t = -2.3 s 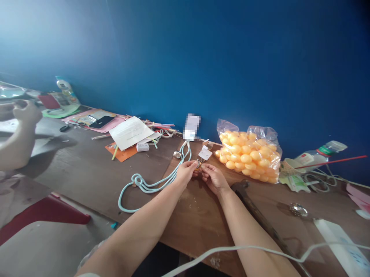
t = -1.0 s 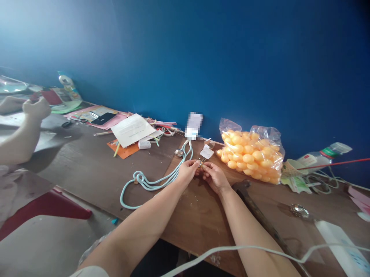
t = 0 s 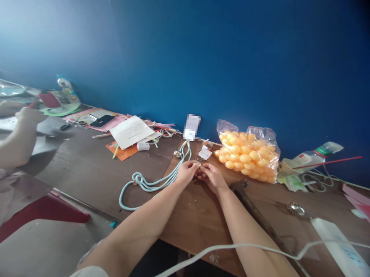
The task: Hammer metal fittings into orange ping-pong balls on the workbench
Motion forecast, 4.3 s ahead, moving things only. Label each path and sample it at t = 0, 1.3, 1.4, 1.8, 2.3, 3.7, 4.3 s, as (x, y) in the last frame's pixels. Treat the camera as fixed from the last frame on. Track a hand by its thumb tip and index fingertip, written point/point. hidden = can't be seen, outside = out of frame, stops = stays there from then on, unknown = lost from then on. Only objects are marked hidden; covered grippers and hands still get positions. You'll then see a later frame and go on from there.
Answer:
orange ball with metal fitting: (199, 165) (199, 162) (199, 163) (204, 166) (203, 169) (204, 171) (195, 163)
claw hammer: (257, 216) (257, 216) (257, 216) (257, 222) (236, 220) (231, 224) (257, 224)
right hand: (200, 166)/(202, 167) (208, 162)/(211, 162) (220, 174)/(222, 170) (248, 208)/(251, 208) (219, 188)/(218, 197) (220, 193)/(218, 201) (247, 208)/(249, 208)

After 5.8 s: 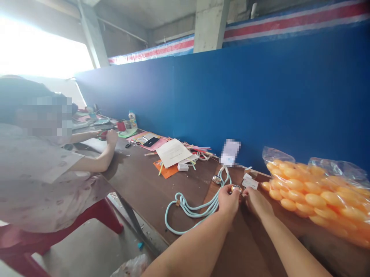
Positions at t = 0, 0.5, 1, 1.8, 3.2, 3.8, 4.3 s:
orange ball with metal fitting: (238, 191) (240, 193) (244, 195) (251, 197) (253, 198) (253, 200) (253, 201)
left hand: (241, 187)/(239, 187) (242, 189)/(241, 188) (245, 191)/(244, 190) (248, 194)/(250, 192) (252, 197)/(253, 195) stops
right hand: (244, 194)/(243, 196) (258, 200)/(258, 201) (258, 202)/(257, 203) (266, 202)/(264, 199) (260, 203)/(257, 202) stops

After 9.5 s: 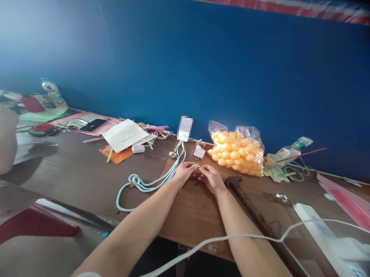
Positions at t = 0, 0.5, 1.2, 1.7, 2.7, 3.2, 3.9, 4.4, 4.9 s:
right hand: (199, 168)/(201, 170) (199, 168)/(201, 170) (204, 164)/(203, 168) (200, 166)/(203, 169) (201, 165)/(204, 167) (200, 165)/(202, 167) (205, 163)/(204, 166) stops

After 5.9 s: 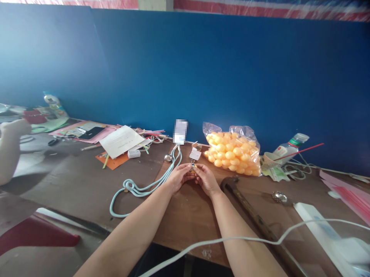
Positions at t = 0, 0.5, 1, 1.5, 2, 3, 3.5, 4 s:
left hand: (192, 165)/(195, 165) (193, 166)/(195, 166) (193, 167)/(195, 166) (191, 164)/(195, 166) (194, 166)/(194, 162) (198, 170)/(195, 162) stops

